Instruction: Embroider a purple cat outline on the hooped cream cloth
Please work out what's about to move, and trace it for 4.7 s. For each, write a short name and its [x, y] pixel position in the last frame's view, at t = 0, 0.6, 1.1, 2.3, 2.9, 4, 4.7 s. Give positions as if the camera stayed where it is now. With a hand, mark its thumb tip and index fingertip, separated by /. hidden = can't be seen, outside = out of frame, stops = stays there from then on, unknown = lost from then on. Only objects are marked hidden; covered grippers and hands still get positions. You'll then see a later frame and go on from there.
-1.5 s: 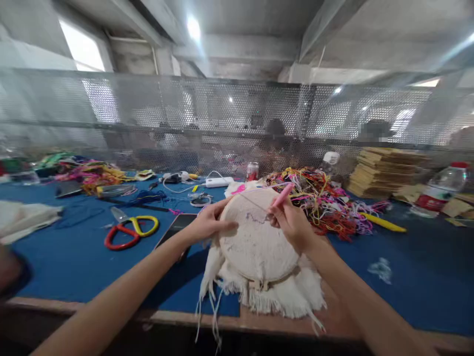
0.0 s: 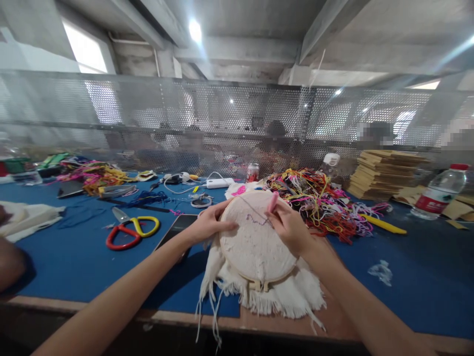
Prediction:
pink punch needle: [273, 203] [286, 199] [281, 196] [269, 205] [292, 194] [278, 203] [291, 198]
right hand: [268, 213]/[266, 214] [279, 205]/[274, 200] [274, 207]/[270, 206] [266, 213]/[263, 209] [278, 203]/[280, 202] [270, 212]/[271, 213] [276, 205]/[278, 208]

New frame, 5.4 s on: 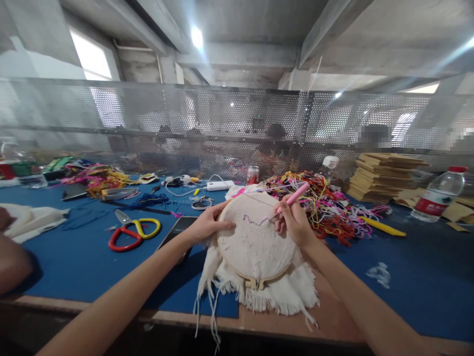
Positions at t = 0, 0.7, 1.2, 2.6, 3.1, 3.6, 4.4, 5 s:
pink punch needle: [295, 196] [283, 204] [287, 198] [269, 213] [273, 216] [295, 219] [285, 226] [297, 219]
left hand: [232, 227]/[238, 200] [234, 227]/[240, 200] [234, 227]/[239, 200] [234, 227]/[240, 201] [235, 222]/[240, 202] [233, 213]/[236, 198] stops
right hand: [282, 202]/[283, 206] [268, 215]/[272, 217] [273, 208]/[276, 212] [260, 224]/[268, 225] [265, 227]/[263, 227] [280, 223]/[275, 223] [274, 230]/[269, 227] [282, 223]/[276, 228]

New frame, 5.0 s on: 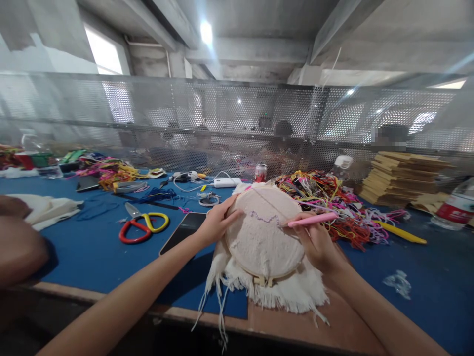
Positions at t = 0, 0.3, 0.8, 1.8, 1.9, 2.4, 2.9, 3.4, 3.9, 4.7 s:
pink punch needle: [311, 221] [292, 232] [310, 220] [312, 220] [311, 219] [303, 221] [309, 217] [295, 222] [282, 204] [306, 206]
right hand: [295, 224]/[287, 228] [282, 233]/[278, 231] [294, 224]/[287, 225] [295, 224]/[287, 225] [294, 224]/[287, 225] [285, 228]/[282, 226] [294, 223]/[288, 222] [282, 229]/[279, 225] [275, 217]/[278, 222] [290, 213]/[288, 212]

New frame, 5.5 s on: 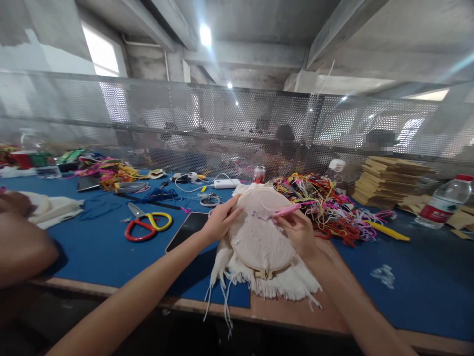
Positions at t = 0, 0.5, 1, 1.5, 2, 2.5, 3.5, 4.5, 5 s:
pink punch needle: [287, 211] [296, 205] [301, 206] [291, 208] [292, 210] [301, 207] stops
right hand: [276, 218]/[275, 217] [282, 214]/[280, 211] [286, 212]/[285, 210] [279, 215]/[278, 213] [277, 216]/[275, 214] [286, 213]/[283, 211] stops

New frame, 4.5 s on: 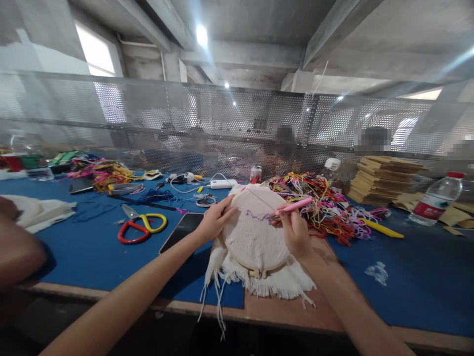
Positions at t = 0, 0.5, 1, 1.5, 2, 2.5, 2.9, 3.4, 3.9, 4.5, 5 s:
pink punch needle: [295, 206] [293, 206] [296, 206] [277, 216] [296, 205] [298, 204] [291, 205] [282, 213] [294, 206] [295, 208] [292, 211]
right hand: [281, 211]/[278, 211] [279, 212]/[276, 212] [282, 211]/[279, 212] [268, 217]/[266, 218] [281, 211]/[278, 210] [284, 211]/[281, 211] [279, 213]/[276, 215] [272, 222]/[271, 224] [282, 213]/[277, 216] [284, 214]/[279, 216] [282, 216]/[277, 220]

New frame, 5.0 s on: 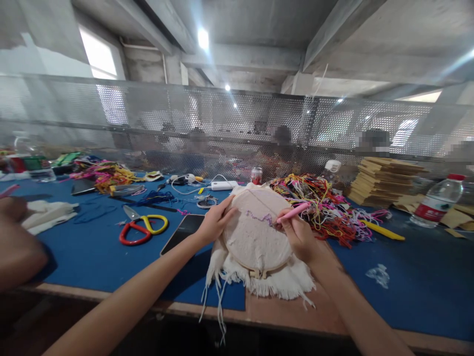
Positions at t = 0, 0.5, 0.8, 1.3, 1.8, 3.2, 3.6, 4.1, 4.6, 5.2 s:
pink punch needle: [293, 213] [297, 211] [282, 219] [295, 209] [282, 216] [295, 207] stops
right hand: [283, 218]/[278, 222] [286, 217]/[280, 220] [274, 224]/[273, 226] [284, 215]/[279, 217] [275, 221]/[274, 223] [283, 215]/[279, 217] [282, 214]/[280, 217] [284, 213]/[281, 215] stops

